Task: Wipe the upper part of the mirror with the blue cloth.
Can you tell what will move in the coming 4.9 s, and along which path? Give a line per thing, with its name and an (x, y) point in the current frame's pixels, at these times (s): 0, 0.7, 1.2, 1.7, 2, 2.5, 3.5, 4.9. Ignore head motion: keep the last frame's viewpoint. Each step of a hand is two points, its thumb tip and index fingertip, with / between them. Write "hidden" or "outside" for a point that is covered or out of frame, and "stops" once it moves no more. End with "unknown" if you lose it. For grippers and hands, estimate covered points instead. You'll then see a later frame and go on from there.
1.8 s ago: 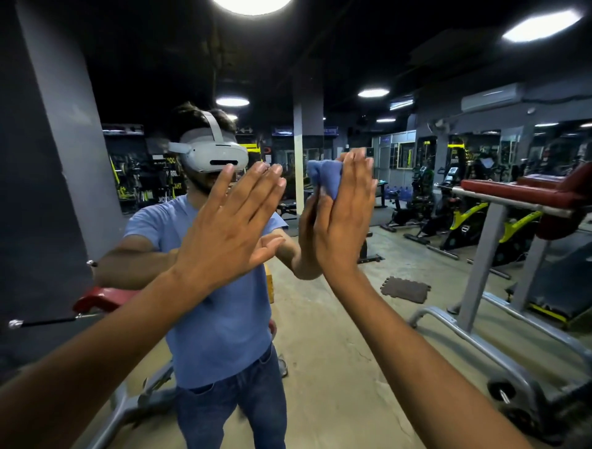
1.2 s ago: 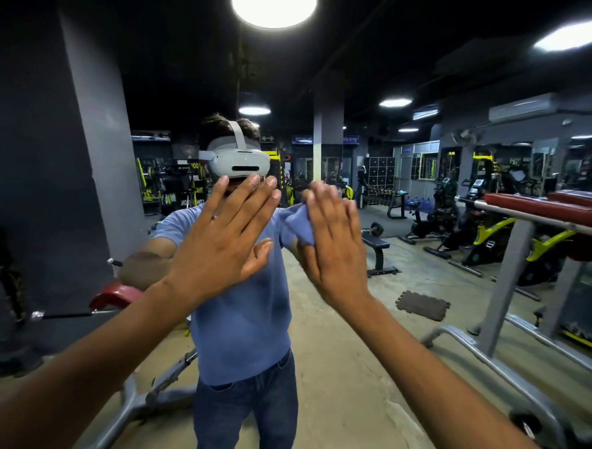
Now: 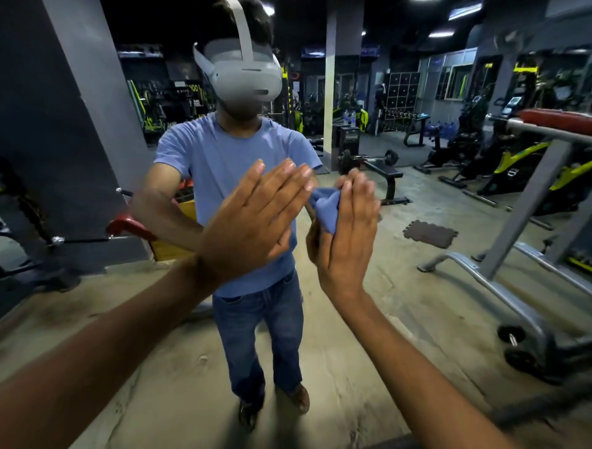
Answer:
blue cloth: (329, 209) (339, 305) (376, 320) (397, 295) (400, 289) (418, 227) (428, 27) (369, 191)
left hand: (285, 211)/(302, 171) (284, 240)/(299, 201) (280, 242)/(300, 205) (280, 244)/(302, 207) (278, 240)/(301, 205) (286, 138)/(306, 74) (323, 84)/outside (345, 162)/(369, 107)
right hand: (329, 216)/(356, 185) (331, 305)/(365, 298) (367, 317)/(385, 321) (386, 292)/(405, 298) (392, 288)/(414, 290) (407, 228)/(438, 222) (422, 41)/(472, 1) (370, 196)/(391, 158)

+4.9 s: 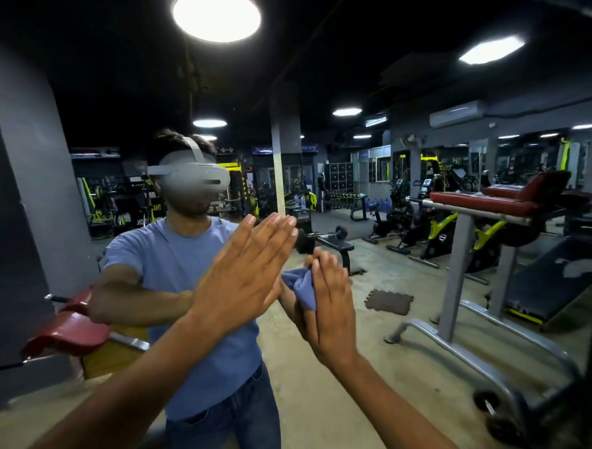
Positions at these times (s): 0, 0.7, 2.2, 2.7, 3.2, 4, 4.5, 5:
blue cloth: (305, 288) (360, 293) (384, 309) (404, 261) (405, 226) (400, 234) (413, 211) (418, 168)
left hand: (279, 267)/(292, 224) (297, 318)/(314, 287) (326, 317)/(339, 288) (341, 278)/(346, 236) (338, 274)/(344, 235) (347, 245)/(354, 206) (351, 231)/(354, 200) (363, 224)/(369, 185)
right hand: (307, 293)/(319, 258) (357, 300)/(380, 278) (380, 314)/(403, 295) (400, 268)/(422, 251) (401, 235)/(423, 217) (403, 240)/(416, 212) (416, 218)/(428, 191) (423, 176)/(439, 150)

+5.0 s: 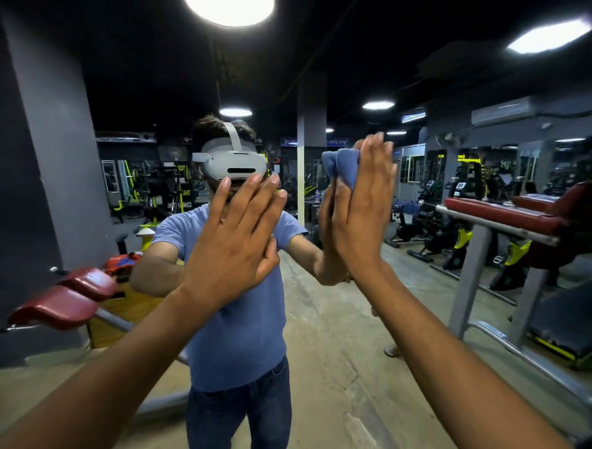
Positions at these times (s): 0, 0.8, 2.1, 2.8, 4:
blue cloth: (348, 166) (341, 220) (376, 414) (403, 391) (370, 276)
left hand: (268, 232)/(274, 184) (271, 251)/(287, 209) (269, 379)/(284, 356) (291, 349)/(311, 314) (347, 258)/(358, 224)
right hand: (350, 177)/(376, 144) (346, 228)/(364, 194) (360, 412)/(382, 418) (392, 388)/(411, 392) (374, 283)/(392, 251)

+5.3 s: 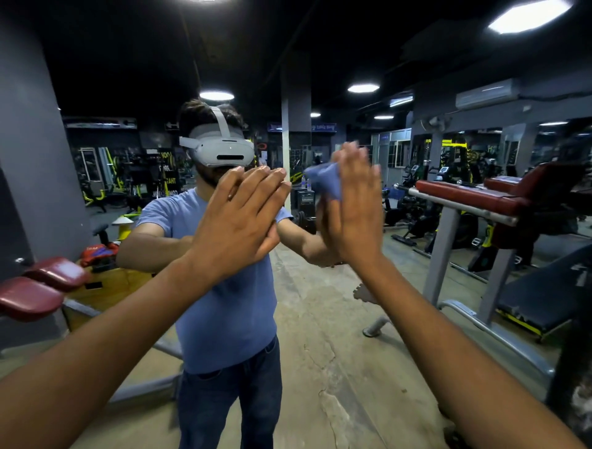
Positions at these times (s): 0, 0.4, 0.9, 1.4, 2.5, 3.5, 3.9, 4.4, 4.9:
blue cloth: (330, 181) (345, 156) (385, 88) (318, 166) (353, 336) (380, 281) (380, 230) (391, 210) (411, 183)
left hand: (273, 211)/(278, 174) (283, 207)/(289, 170) (295, 173)/(303, 128) (278, 190)/(290, 143) (271, 331)/(292, 301) (328, 284)/(339, 260) (346, 252)/(355, 216) (361, 208)/(369, 173) (368, 190)/(371, 161)
right hand: (333, 189)/(352, 151) (348, 165)/(369, 129) (381, 101)/(412, 72) (319, 176)/(338, 140) (340, 337)/(367, 337) (371, 285)/(399, 274) (375, 237)/(401, 220) (391, 218)/(413, 192) (413, 190)/(434, 159)

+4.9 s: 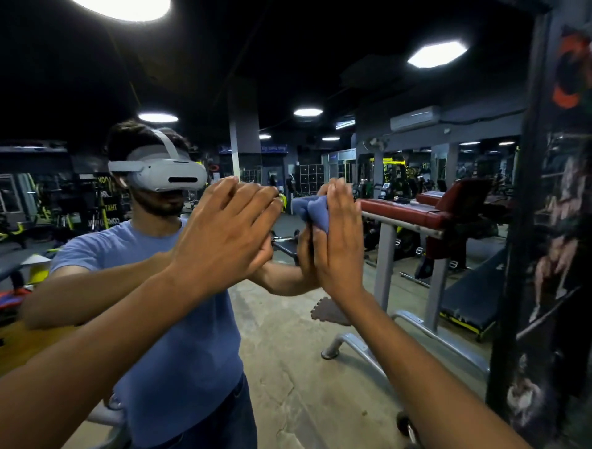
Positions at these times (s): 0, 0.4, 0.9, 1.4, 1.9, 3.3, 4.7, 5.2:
blue cloth: (318, 212) (328, 181) (350, 113) (353, 159) (328, 249) (373, 336) (368, 219) (391, 167)
left hand: (266, 225)/(270, 191) (282, 189)/(284, 144) (283, 188)/(285, 143) (284, 201)/(288, 155) (262, 298)/(275, 255) (292, 350)/(300, 302) (342, 222)/(340, 187) (344, 198)/(345, 160)
right hand: (321, 220)/(340, 186) (331, 190)/(347, 156) (351, 123)/(371, 93) (354, 168)/(374, 140) (324, 258)/(347, 233) (367, 342)/(388, 340) (369, 225)/(387, 197) (391, 174)/(407, 150)

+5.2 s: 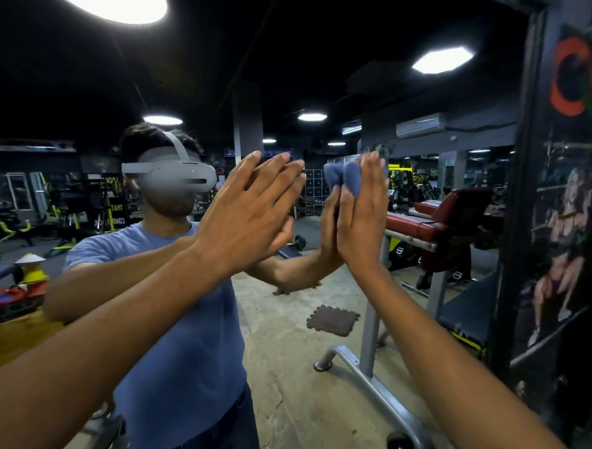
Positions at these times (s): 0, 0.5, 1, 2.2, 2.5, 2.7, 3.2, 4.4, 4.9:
blue cloth: (352, 178) (382, 133) (391, 112) (328, 302) (354, 291) (352, 355) (376, 390) (400, 267) (397, 188)
left hand: (291, 212)/(295, 168) (306, 198)/(310, 148) (312, 207)/(314, 153) (299, 298)/(311, 258) (293, 318)/(308, 281) (291, 330)/(309, 295) (297, 359)/(316, 328) (352, 273)/(358, 240) (357, 250)/(363, 205)
right hand: (350, 185)/(371, 158) (380, 142)/(403, 120) (387, 122)/(412, 104) (321, 304)/(346, 267) (352, 292)/(370, 270) (349, 356)/(365, 334) (367, 384)/(381, 375) (399, 269)/(415, 248) (396, 197)/(414, 173)

